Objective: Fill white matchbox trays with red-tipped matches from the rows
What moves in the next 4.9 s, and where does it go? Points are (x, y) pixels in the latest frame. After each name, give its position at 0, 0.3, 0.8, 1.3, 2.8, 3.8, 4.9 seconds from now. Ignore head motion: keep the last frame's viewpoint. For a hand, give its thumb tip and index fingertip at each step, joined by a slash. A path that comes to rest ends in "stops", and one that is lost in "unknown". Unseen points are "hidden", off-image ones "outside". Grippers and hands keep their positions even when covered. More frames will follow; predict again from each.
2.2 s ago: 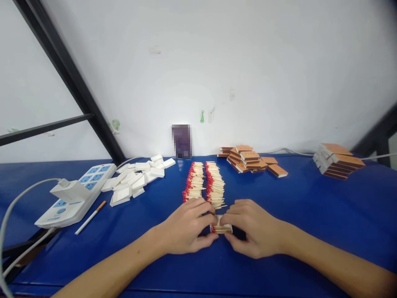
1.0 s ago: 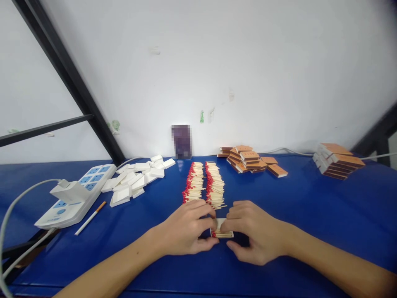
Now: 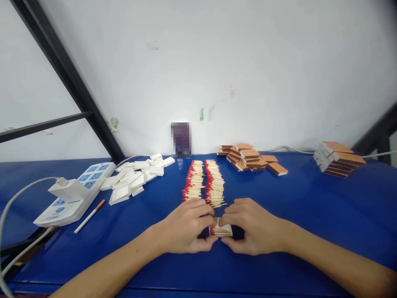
left hand: (216, 236)/(214, 230) (216, 239)/(212, 230) (213, 236)/(213, 231) (214, 237)/(213, 230) (208, 218)/(209, 213) (206, 210)/(209, 210) (209, 213)/(210, 210)
right hand: (226, 239)/(225, 234) (226, 238)/(225, 236) (226, 239)/(228, 237) (225, 236)/(227, 231) (228, 210)/(221, 212) (228, 214)/(215, 215) (228, 210)/(215, 208)

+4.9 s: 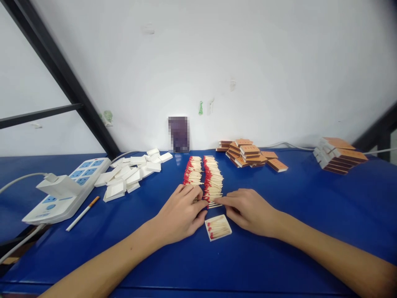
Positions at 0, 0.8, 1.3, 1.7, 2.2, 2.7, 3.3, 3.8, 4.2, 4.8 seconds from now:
right hand: (227, 207)/(213, 205) (226, 208)/(213, 207) (225, 208)/(217, 212) (225, 208)/(216, 209) (225, 205)/(216, 206) (225, 205)/(214, 204) stops

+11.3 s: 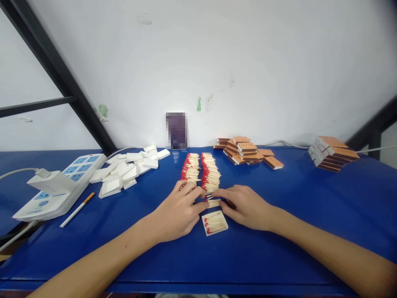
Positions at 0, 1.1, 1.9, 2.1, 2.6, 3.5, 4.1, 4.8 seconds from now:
left hand: (200, 211)/(210, 207) (201, 207)/(208, 201) (201, 204)/(206, 197) (200, 205)/(206, 196) (201, 207)/(208, 197) (201, 208)/(211, 197) stops

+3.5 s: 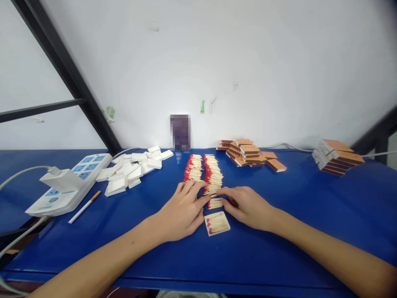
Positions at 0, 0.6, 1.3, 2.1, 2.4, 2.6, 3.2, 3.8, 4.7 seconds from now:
left hand: (204, 208)/(213, 198) (204, 209)/(214, 200) (205, 208)/(213, 200) (207, 207)/(210, 202) (209, 207)/(208, 202) (209, 207)/(208, 202) (204, 201)/(190, 209) (209, 203)/(205, 198) (209, 207)/(204, 206)
right hand: (223, 200)/(214, 198) (224, 199)/(218, 202) (222, 204)/(215, 199) (220, 204)/(218, 204) (221, 204)/(218, 204) (220, 204)/(218, 205) (220, 204)/(219, 206) (220, 206)/(219, 208) (216, 205)/(219, 211)

